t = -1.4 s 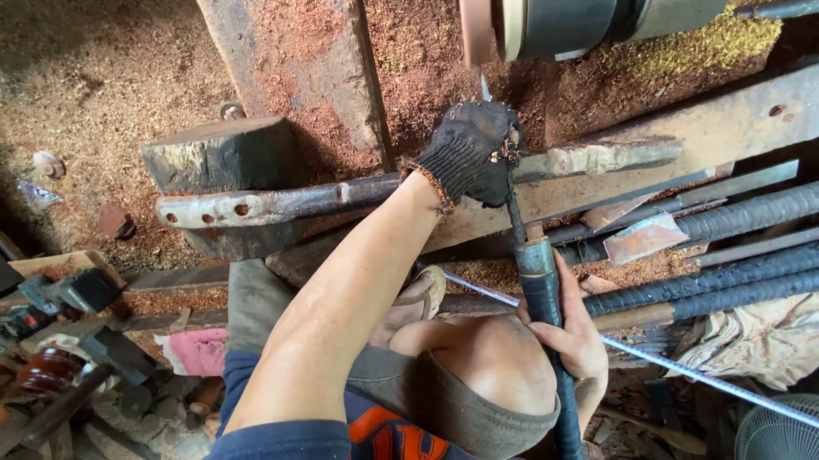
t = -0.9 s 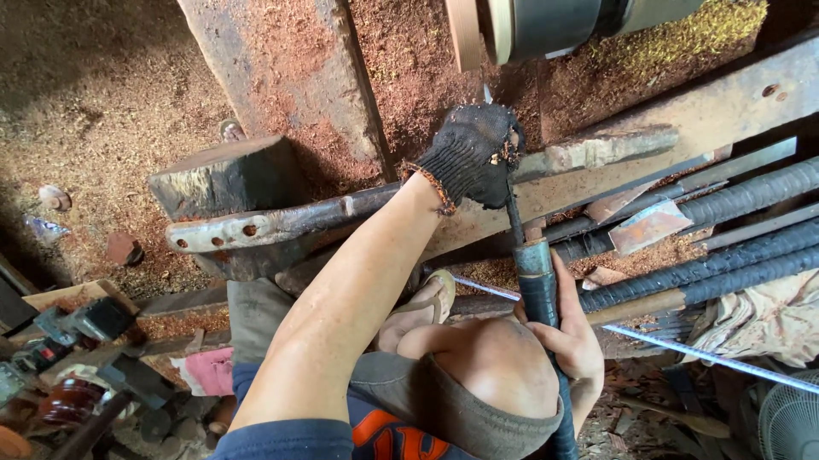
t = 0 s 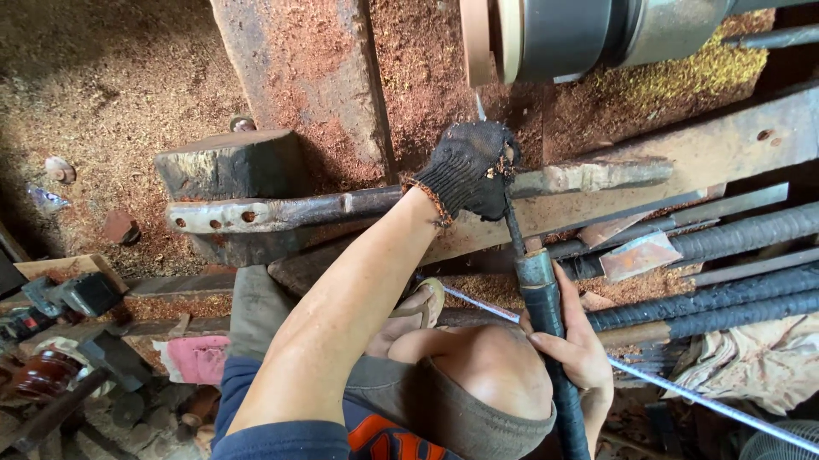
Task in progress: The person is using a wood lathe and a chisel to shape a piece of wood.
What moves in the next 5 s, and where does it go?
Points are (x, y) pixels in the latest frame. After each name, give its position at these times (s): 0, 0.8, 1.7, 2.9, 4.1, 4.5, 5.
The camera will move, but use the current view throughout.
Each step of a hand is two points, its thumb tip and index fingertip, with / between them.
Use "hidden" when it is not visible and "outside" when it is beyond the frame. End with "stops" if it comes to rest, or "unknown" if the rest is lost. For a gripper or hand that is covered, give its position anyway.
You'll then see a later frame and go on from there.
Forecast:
long chisel with black wrapped handle: (535, 271) (588, 289) hidden (518, 181) (515, 188) stops
round reddish wooden workpiece: (476, 38) outside outside stops
left hand: (491, 193)/(489, 174) (482, 26)/outside (451, 53)/(420, 9) (505, 74)/(500, 66) (496, 98)/(495, 83) (497, 95)/(498, 74) (492, 100)/(492, 82)
right hand: (533, 340)/(548, 263) (593, 351)/(600, 286) unknown

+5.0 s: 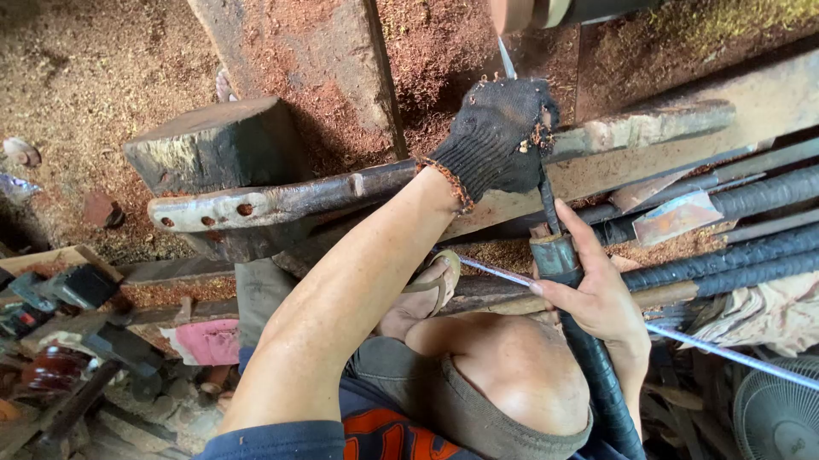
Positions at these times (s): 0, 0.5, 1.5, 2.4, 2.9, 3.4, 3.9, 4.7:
long chisel with black wrapped handle: (554, 257) (554, 262) (550, 264) (553, 265) (561, 263) (567, 295) (547, 299) (532, 249)
round reddish wooden workpiece: (512, 13) (512, 13) (512, 13) (512, 13) (512, 13) outside outside outside
left hand: (529, 147)/(529, 126) (533, 139)/(533, 118) (526, 157)/(525, 138) (538, 149)/(531, 132) (557, 102)/(560, 98) outside outside unknown
right hand: (535, 289)/(559, 205) (534, 292)/(560, 209) (529, 294)/(556, 213) (531, 294)/(562, 213) (540, 292)/(573, 212) (543, 326)/(575, 245) (524, 326)/(562, 253) (512, 281)/(554, 208)

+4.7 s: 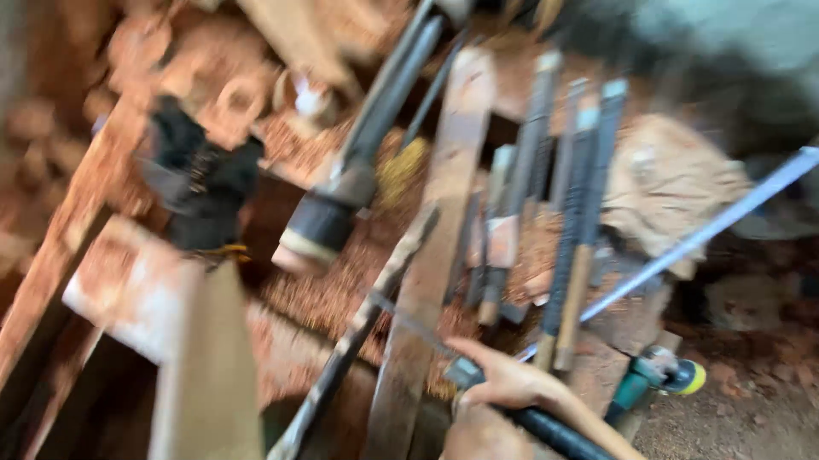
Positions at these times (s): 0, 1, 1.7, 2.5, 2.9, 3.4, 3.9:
long chisel with black wrapped handle: (463, 373) (466, 380) (467, 369) (485, 377) (487, 384) (496, 389) (603, 311)
round reddish wooden workpiece: (298, 262) (314, 238) (318, 230) (318, 244) (298, 258) (295, 260) (285, 262)
left hand: (298, 143)/(266, 119) (323, 248)/(301, 233) (326, 243)/(307, 230) (333, 257)/(304, 244) (327, 271)/(299, 251) (328, 270)/(299, 252) (315, 271)/(281, 247)
right hand: (470, 403)/(452, 341) (464, 414)/(452, 341) (465, 403)/(454, 331) (484, 408)/(472, 342) (481, 417)/(465, 348) (499, 421)/(480, 351) (601, 335)/(596, 280)

